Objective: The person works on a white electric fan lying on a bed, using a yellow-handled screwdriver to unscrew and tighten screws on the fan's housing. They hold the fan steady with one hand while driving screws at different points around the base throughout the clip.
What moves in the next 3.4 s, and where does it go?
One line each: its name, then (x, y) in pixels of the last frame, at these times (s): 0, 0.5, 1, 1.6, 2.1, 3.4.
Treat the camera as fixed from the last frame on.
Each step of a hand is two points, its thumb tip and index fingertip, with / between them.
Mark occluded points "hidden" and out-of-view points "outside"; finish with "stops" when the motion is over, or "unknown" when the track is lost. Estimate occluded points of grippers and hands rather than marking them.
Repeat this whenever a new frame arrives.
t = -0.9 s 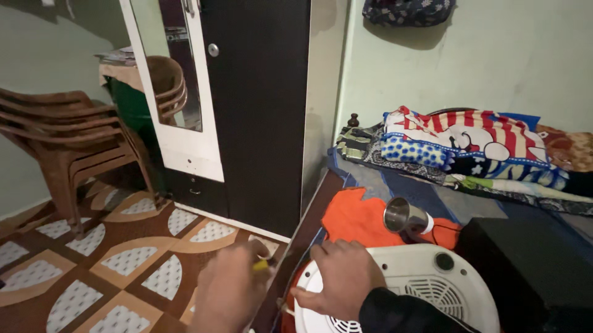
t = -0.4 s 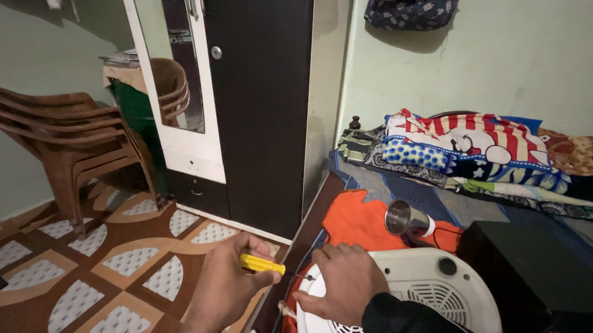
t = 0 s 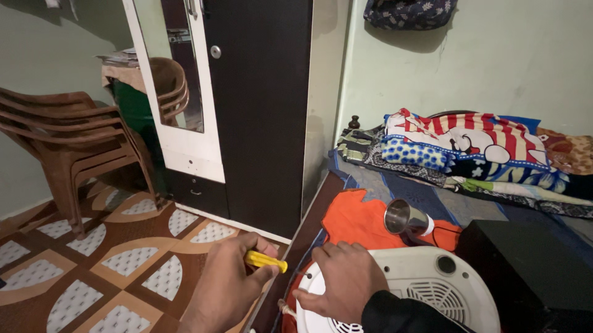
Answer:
yellow-handled screwdriver: (275, 264) (280, 267) (284, 270) (298, 267) hidden hidden
left hand: (276, 270)/(272, 265) (282, 274)/(285, 266) (281, 275)/(290, 266) (278, 269)/(295, 255) (279, 287)/(281, 257) (283, 280)/(286, 255)

